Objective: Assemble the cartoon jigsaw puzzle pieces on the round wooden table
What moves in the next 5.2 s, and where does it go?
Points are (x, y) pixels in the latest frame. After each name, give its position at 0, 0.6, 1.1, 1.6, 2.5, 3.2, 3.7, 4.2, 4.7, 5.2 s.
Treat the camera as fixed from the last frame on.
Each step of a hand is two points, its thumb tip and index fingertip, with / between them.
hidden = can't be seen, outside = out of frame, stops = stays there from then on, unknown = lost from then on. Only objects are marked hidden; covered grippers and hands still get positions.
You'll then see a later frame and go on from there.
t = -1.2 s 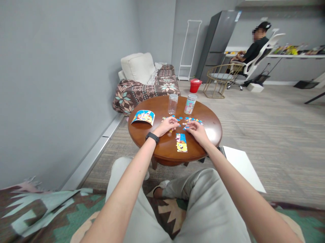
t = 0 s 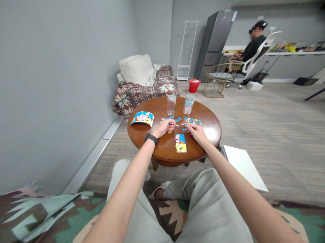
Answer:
left hand: (176, 120)/(173, 126) (179, 125)/(180, 125) (180, 126)/(180, 126) (180, 125)/(178, 126) (179, 123)/(175, 127) (180, 126)/(177, 127) (179, 124)/(179, 126) (174, 123)/(178, 122) (177, 121)/(178, 124) (174, 129)/(176, 126)

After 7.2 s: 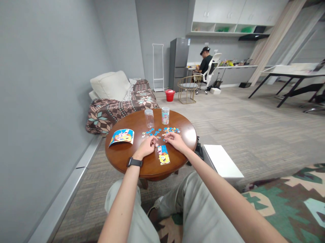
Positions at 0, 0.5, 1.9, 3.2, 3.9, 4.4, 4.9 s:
left hand: (153, 145)/(157, 142) (156, 145)/(159, 143) (157, 145)/(159, 141) (156, 142)/(156, 140) stops

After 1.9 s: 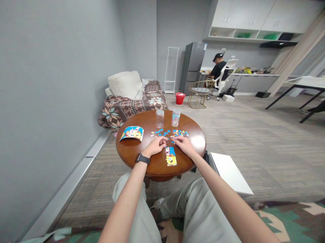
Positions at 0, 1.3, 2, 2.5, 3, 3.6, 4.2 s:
left hand: (165, 145)/(167, 141) (165, 142)/(165, 140) (164, 143)/(164, 143) (166, 141)/(167, 142) (165, 142)/(164, 142) (163, 142)/(164, 142) (165, 138)/(168, 140)

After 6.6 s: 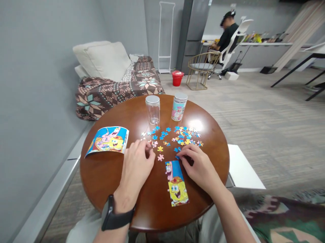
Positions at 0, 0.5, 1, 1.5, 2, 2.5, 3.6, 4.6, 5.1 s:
blue jigsaw puzzle piece: hidden hidden hidden hidden hidden hidden hidden (184, 131) (168, 155)
left hand: (148, 150)/(150, 151) (145, 150)/(147, 141) (148, 151)/(147, 140) (149, 151)/(147, 140) (148, 150)/(148, 139) (149, 150)/(148, 140) (149, 150)/(148, 140) (149, 151)/(149, 140) (153, 149)/(157, 148)
right hand: (183, 156)/(178, 159) (184, 152)/(181, 155) (189, 131)/(187, 132) (202, 120)/(199, 125) (205, 140)/(204, 137) (203, 133)/(197, 131) (195, 135)/(191, 132) (183, 134)/(179, 131) (168, 155)/(166, 156)

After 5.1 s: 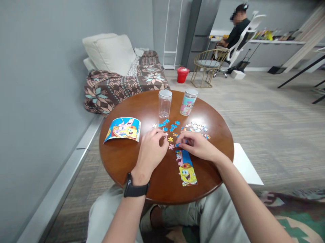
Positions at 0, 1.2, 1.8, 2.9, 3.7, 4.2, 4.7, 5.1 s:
blue jigsaw puzzle piece: (177, 145) (176, 155) (176, 154) (178, 155) (174, 153) stops
left hand: (164, 139)/(168, 138) (171, 152)/(176, 154) (171, 151)/(175, 153) (173, 151)/(174, 151) (169, 143)/(169, 141) (175, 146)/(174, 141) (170, 139)/(166, 134) (168, 138)/(166, 135)
right hand: (179, 144)/(177, 145) (180, 152)/(178, 153) (180, 152)/(179, 154) (179, 151)/(180, 153) (198, 136)/(196, 129) (192, 136)/(192, 129) (186, 137)/(190, 128) (192, 134)/(190, 128)

